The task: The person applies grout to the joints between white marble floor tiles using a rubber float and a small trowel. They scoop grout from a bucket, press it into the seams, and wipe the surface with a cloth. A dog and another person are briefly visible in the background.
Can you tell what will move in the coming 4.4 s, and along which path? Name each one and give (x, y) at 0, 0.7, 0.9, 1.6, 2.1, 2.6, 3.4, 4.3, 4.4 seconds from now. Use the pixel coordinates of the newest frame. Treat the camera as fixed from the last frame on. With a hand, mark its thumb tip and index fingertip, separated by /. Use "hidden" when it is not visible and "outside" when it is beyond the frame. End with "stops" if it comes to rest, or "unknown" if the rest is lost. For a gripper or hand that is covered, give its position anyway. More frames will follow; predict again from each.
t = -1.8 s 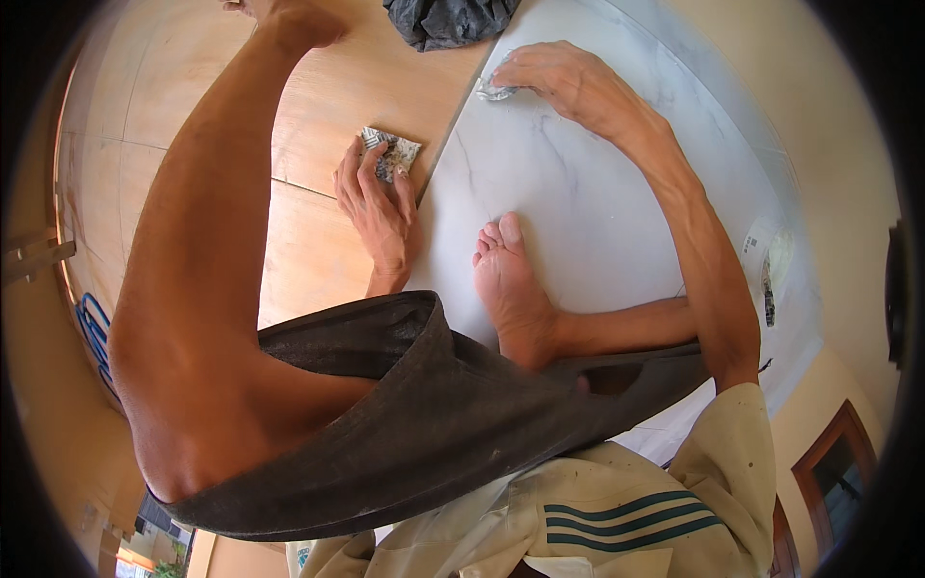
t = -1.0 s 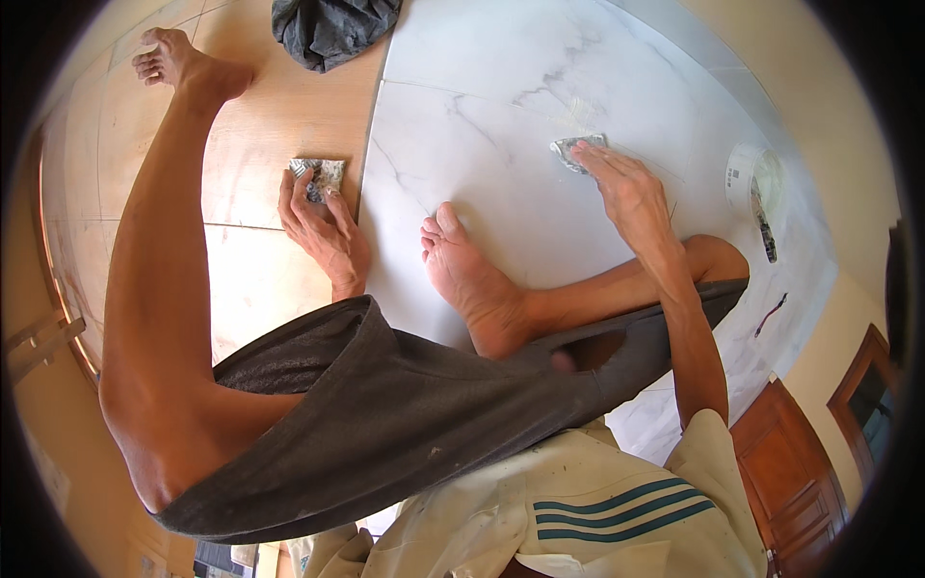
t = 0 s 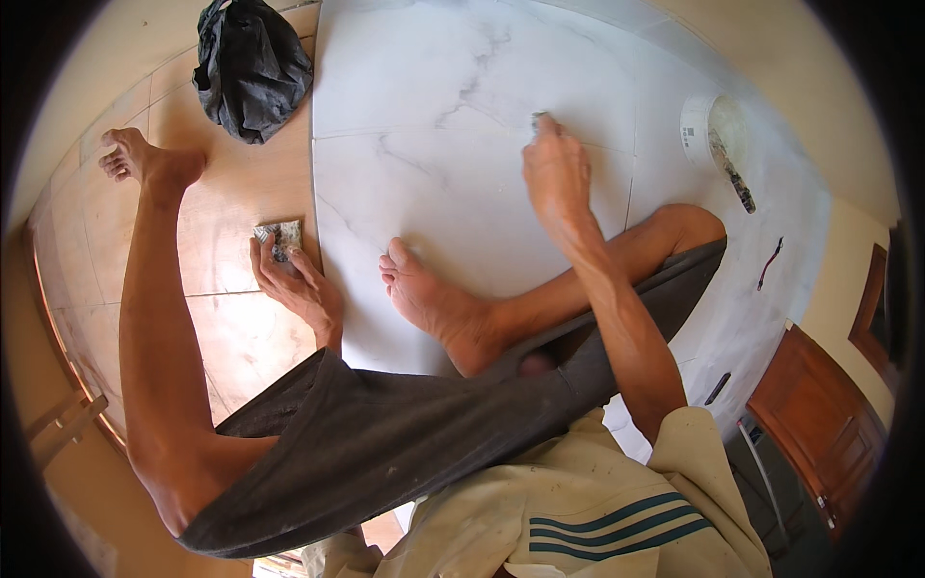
grout-covered rubber float pad: (539, 123) (559, 133) (581, 160) (612, 243) (625, 208) (594, 240) (594, 257) (552, 261) (568, 275)
putty knife with dark handle: (733, 176) (733, 176) (733, 176) (733, 168) (765, 177) (662, 266) (646, 270) (681, 276) (692, 272)
left hand: (160, 148)/(148, 153) (242, 270)/(229, 261) (211, 307)/(197, 289) (595, 290)/(584, 257) (613, 258)/(588, 200) (568, 299)/(542, 260) (540, 312)/(561, 267) (535, 306)/(527, 235) (547, 319)/(537, 243)
right hand: (537, 149)/(538, 136) (591, 143)/(564, 119) (607, 198)/(585, 156) (735, 177)/(748, 165) (777, 229)/(772, 210) (728, 315)/(706, 290) (716, 330)/(695, 298) (742, 370)/(733, 326) (732, 356)/(735, 312)

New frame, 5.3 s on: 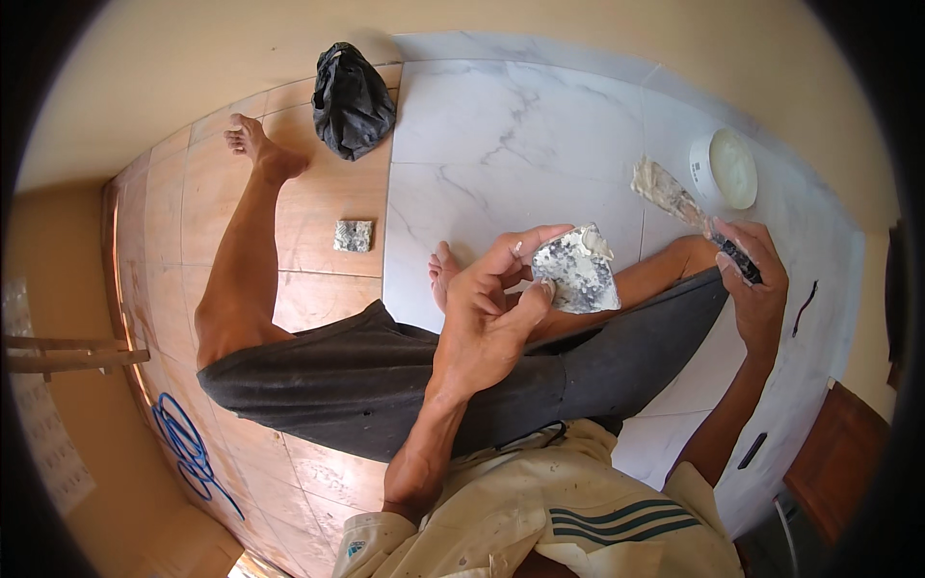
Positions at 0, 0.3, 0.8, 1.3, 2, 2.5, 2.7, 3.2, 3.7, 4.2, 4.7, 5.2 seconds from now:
grout-covered rubber float pad: (575, 270) (597, 254) (587, 204) (635, 106) (648, 91) (644, 94) (548, 73) (601, 80) (628, 87) (664, 101) (596, 78) (470, 64)
putty knife with dark handle: (694, 217) (752, 201) (727, 212) stops
left hand: (539, 286)/(553, 229) (560, 272)/(561, 217) (574, 237)/(551, 191) (164, 276)/(140, 280) (287, 136)/(261, 121) (288, 140)/(258, 123) (283, 140)/(251, 122) (284, 143)/(248, 124) (286, 146)/(245, 125) (287, 150)/(240, 127) (284, 152)/(233, 128) (307, 136)/(244, 120)
right hand: (725, 260)/(722, 223) (760, 219)/(762, 201) (594, 227)/(575, 209) (634, 112)/(642, 109) (636, 103)/(641, 94) (634, 106)/(636, 97) (551, 92)/(553, 87) (606, 97)/(606, 85) (626, 102)/(628, 91) (658, 111)/(657, 95) (589, 92)/(589, 77) (475, 78)/(478, 69)

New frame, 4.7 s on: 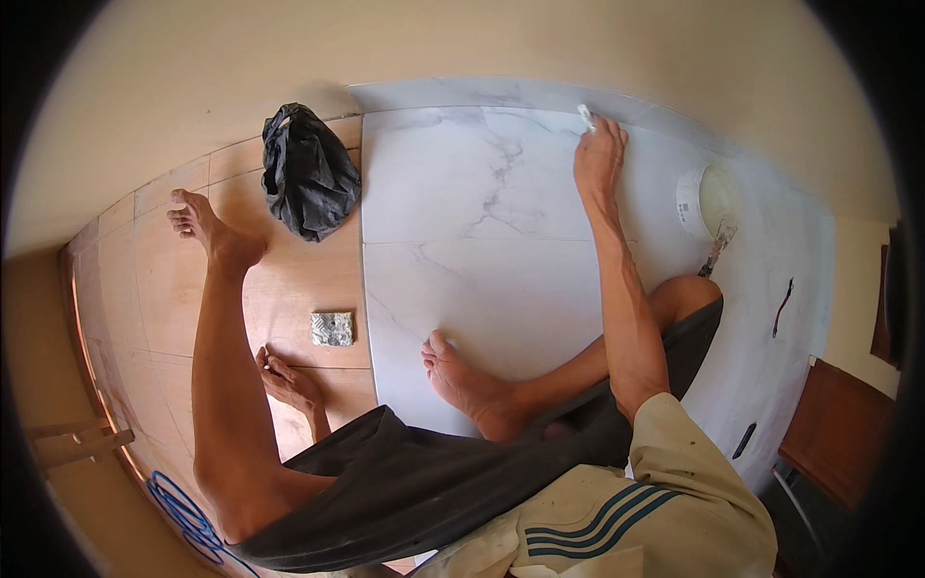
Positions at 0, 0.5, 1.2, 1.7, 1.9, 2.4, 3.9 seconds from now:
grout-covered rubber float pad: (587, 117) (446, 109) (650, 297) (638, 300) (638, 311) (618, 346) (490, 463)
putty knife with dark handle: (717, 249) (717, 249) (717, 249) (709, 230) (742, 242) (662, 344) (550, 250)
left hand: (243, 226)/(181, 204) (267, 211)/(193, 197) (644, 334)/(640, 312) (630, 325)/(621, 292) (632, 345)/(614, 300) (595, 377)/(610, 344) (487, 491)/(436, 445)
right hand: (579, 133)/(578, 116) (453, 126)/(455, 114) (680, 300)/(671, 274) (706, 261)/(707, 251) (741, 281)/(746, 265) (702, 396)/(706, 365) (603, 340)/(593, 287)

